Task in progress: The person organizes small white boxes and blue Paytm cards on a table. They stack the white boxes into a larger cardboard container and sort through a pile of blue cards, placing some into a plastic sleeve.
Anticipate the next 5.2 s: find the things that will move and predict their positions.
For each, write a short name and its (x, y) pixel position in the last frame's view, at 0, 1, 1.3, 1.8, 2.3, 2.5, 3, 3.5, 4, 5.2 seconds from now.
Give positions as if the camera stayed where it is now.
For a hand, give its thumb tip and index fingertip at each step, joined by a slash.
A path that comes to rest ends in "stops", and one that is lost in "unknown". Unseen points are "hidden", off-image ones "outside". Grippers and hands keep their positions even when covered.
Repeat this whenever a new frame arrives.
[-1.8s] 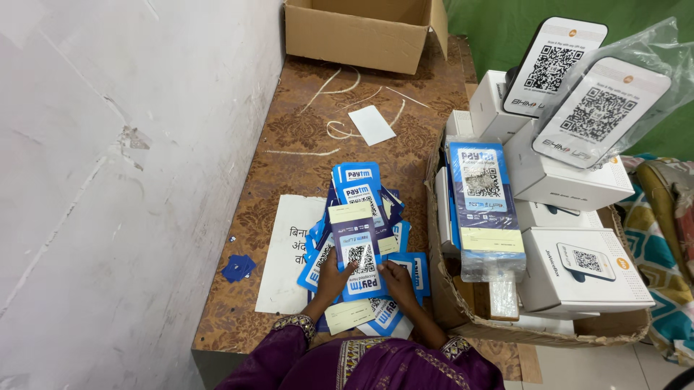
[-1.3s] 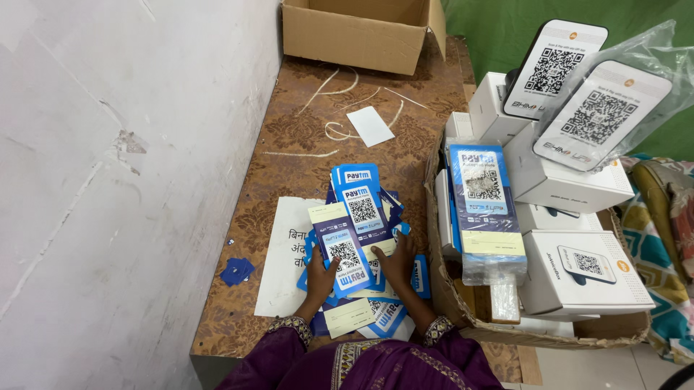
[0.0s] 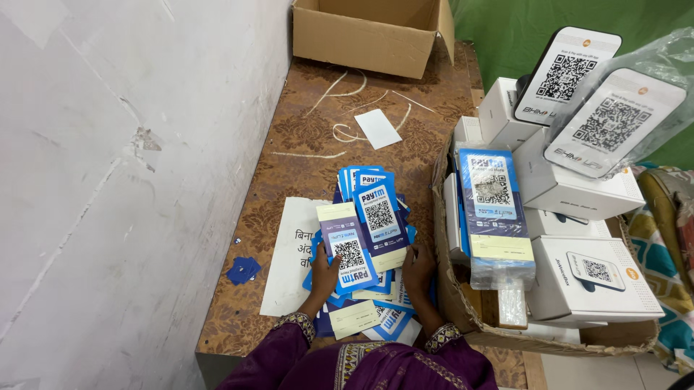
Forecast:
blue Paytm QR card: (382, 225) (402, 211) (363, 240) (348, 247) (347, 249) (348, 248) (347, 246) (345, 247) hidden hidden
blue Paytm QR card: hidden (378, 221) (378, 221) (382, 227) (381, 227) (382, 228) (377, 232) (381, 227) (360, 240) hidden
right hand: (409, 248)/(410, 247) (418, 245)/(413, 245) (388, 263)/(385, 261) (383, 260)/(399, 250) (382, 257)/(407, 248) (390, 255)/(405, 254) (397, 256)/(402, 254) (408, 252)/(409, 246) (386, 259)/(384, 259) (388, 254)/(398, 250)

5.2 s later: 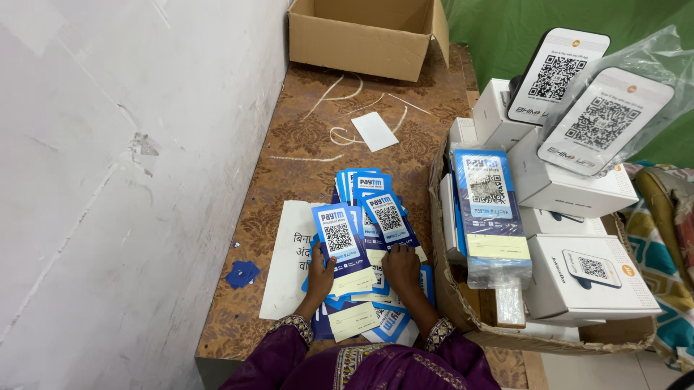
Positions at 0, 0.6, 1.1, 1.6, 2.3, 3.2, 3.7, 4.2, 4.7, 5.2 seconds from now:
blue Paytm QR card: (393, 227) (332, 240) (327, 246) (327, 247) hidden hidden hidden hidden hidden hidden
blue Paytm QR card: hidden (378, 224) (378, 223) (387, 216) (335, 247) (334, 247) hidden hidden hidden hidden
blue Paytm QR card: hidden hidden hidden (365, 209) (374, 209) (384, 216) (333, 250) (332, 249) hidden hidden
blue Paytm QR card: hidden hidden hidden hidden hidden (368, 204) (368, 204) (371, 207) (377, 220) (376, 222)
right hand: (386, 255)/(396, 251) (344, 284)/(340, 272) (374, 257)/(405, 238) (401, 235)/(406, 232) (374, 239)/(398, 227) (397, 241)/(397, 244) (371, 248)/(378, 247) (374, 234)/(391, 234) (390, 247)/(393, 252) (380, 239)/(393, 243)

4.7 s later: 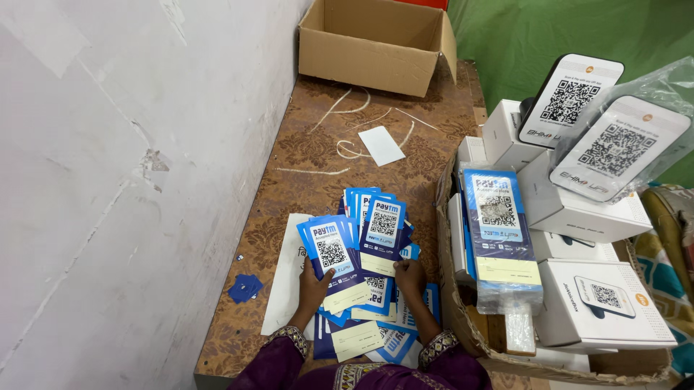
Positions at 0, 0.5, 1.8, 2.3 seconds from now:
blue Paytm QR card: (383, 235) (382, 237) (348, 265) (344, 263)
blue Paytm QR card: hidden (366, 219) (377, 229) (380, 234)
right hand: (395, 262)/(398, 268) (385, 254)/(399, 258) (377, 262)/(397, 265) (397, 261)/(402, 267)

